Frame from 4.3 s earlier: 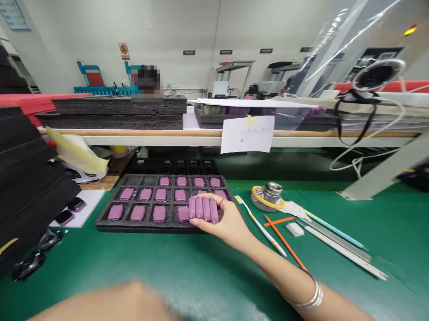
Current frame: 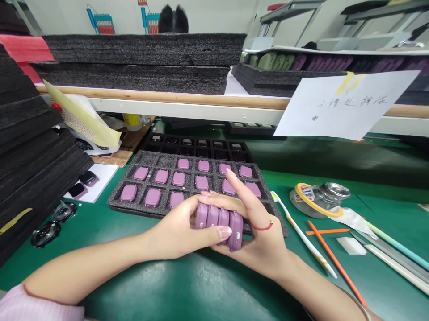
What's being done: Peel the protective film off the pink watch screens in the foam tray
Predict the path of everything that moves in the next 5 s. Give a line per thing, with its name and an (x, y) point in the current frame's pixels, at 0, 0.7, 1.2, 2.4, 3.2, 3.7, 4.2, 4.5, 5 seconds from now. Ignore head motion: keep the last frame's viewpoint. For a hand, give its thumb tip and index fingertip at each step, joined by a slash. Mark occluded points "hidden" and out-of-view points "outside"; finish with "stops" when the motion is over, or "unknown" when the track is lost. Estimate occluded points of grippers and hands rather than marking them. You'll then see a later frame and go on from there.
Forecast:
stack of pink watches: (219, 224) (215, 230) (217, 232) (203, 219) (204, 220) (197, 220) (192, 216) (191, 217) (188, 221)
pink watch: hidden hidden hidden hidden hidden hidden (212, 217) (212, 168) (162, 163)
clear protective film: hidden hidden hidden (204, 184) (232, 213) hidden hidden hidden hidden
left hand: (234, 231)/(228, 212) (230, 249)/(235, 214) (233, 248)/(241, 222) (196, 203)/(230, 220) (201, 207)/(225, 212) (214, 218)/(220, 209) (197, 197)/(227, 214) (209, 207)/(215, 210) (190, 194)/(206, 207)
right hand: (205, 230)/(229, 170) (255, 195)/(235, 162) (208, 246)/(202, 180) (208, 240)/(213, 195) (258, 245)/(238, 232) (207, 239)/(205, 199) (211, 229)/(211, 198) (202, 175)/(204, 165) (159, 158)/(161, 152)

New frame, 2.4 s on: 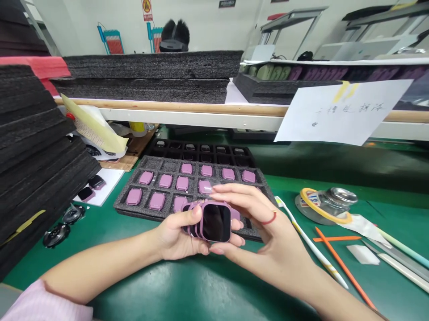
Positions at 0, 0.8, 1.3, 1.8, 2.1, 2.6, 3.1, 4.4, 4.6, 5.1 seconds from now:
stack of pink watches: (206, 221) (207, 222) (200, 222) (195, 219) (195, 220) (191, 223) (187, 215) (190, 221) (189, 221) (186, 218)
pink watch: hidden hidden hidden (215, 220) (215, 172) (167, 168) stops
clear protective film: (207, 188) (233, 215) hidden hidden hidden hidden hidden hidden hidden hidden
clear protective film: hidden hidden hidden hidden hidden hidden hidden (212, 186) (207, 217) hidden
left hand: (200, 205)/(232, 223) (204, 210)/(227, 215) (216, 220)/(223, 212) (200, 199)/(230, 217) (212, 210)/(218, 214) (194, 197)/(210, 210) (188, 187)/(200, 209) (193, 194)/(209, 214) (191, 192)/(208, 212) (191, 192)/(203, 221)
right hand: (211, 241)/(216, 198) (259, 247)/(238, 232) (210, 241)/(208, 201) (214, 232)/(214, 201) (205, 179)/(207, 170) (164, 163)/(165, 157) (191, 227)/(196, 221) (216, 230)/(214, 198) (229, 246)/(203, 236) (194, 235)/(193, 202)

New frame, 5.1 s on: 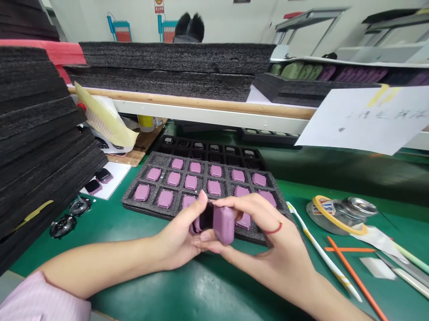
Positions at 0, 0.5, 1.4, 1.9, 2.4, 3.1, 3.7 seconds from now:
stack of pink watches: (203, 218) (201, 216) (204, 235) (206, 219) (210, 220) (210, 221) (204, 223)
pink watch: (224, 224) (223, 210) (158, 157) stops
clear protective film: hidden hidden hidden (212, 218) (234, 188) (238, 182) hidden
left hand: (212, 191)/(220, 222) (213, 192)/(215, 209) (222, 207)/(222, 230) (211, 189)/(220, 216) (211, 184)/(232, 214) (211, 185)/(231, 216) (215, 188)/(226, 224)
right hand: (211, 236)/(214, 203) (220, 214)/(222, 186) (169, 172)/(165, 173) (213, 231)/(219, 229) (244, 216)/(254, 201) (239, 228)/(245, 195) (213, 243)/(210, 210)

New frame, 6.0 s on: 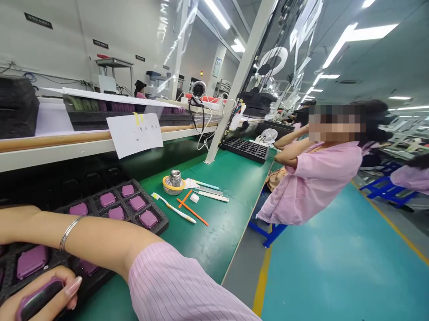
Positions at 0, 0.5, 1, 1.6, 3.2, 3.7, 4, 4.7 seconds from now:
stack of pink watches: hidden (50, 302) (48, 296) outside outside outside outside (6, 269)

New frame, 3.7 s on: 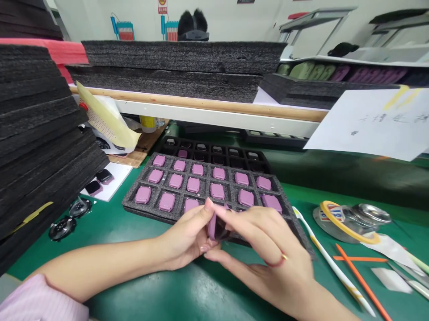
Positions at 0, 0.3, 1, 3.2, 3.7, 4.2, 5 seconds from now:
stack of pink watches: (216, 225) (222, 224) (193, 174) hidden (170, 151) stops
stack of pink watches: hidden hidden hidden hidden (244, 190) (231, 237) (235, 238)
left hand: (217, 196)/(233, 226) (217, 190)/(228, 221) (204, 172)/(196, 177) (208, 151)/(205, 149) (221, 178)/(226, 192) (226, 202)/(238, 216) (258, 282)/(249, 248)
right hand: (214, 240)/(214, 211) (213, 238)/(221, 204) (224, 229)/(221, 189) (249, 161)/(250, 156) (240, 201)/(239, 175) (207, 244)/(218, 191) (212, 249)/(234, 183)

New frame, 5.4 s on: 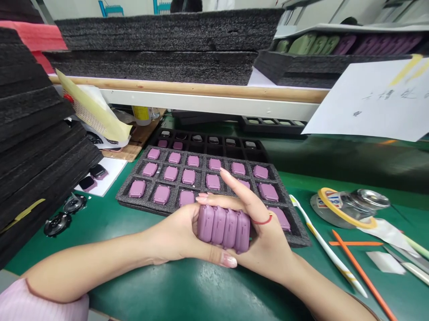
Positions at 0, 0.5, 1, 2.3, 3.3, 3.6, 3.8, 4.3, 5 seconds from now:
stack of pink watches: (223, 227) (215, 225) (216, 229) (230, 223) (214, 225) (215, 232) (217, 233) (220, 220) (205, 213)
left hand: (244, 270)/(241, 232) (245, 248)/(239, 225) (240, 244)/(243, 215) unknown
right hand: (202, 240)/(223, 169) (198, 246)/(212, 182) (240, 203)/(207, 175) (209, 231)/(241, 160) (247, 237)/(255, 160) (245, 188)/(220, 168) (230, 217)/(205, 179) (201, 229)/(224, 164) (280, 188)/(289, 197)

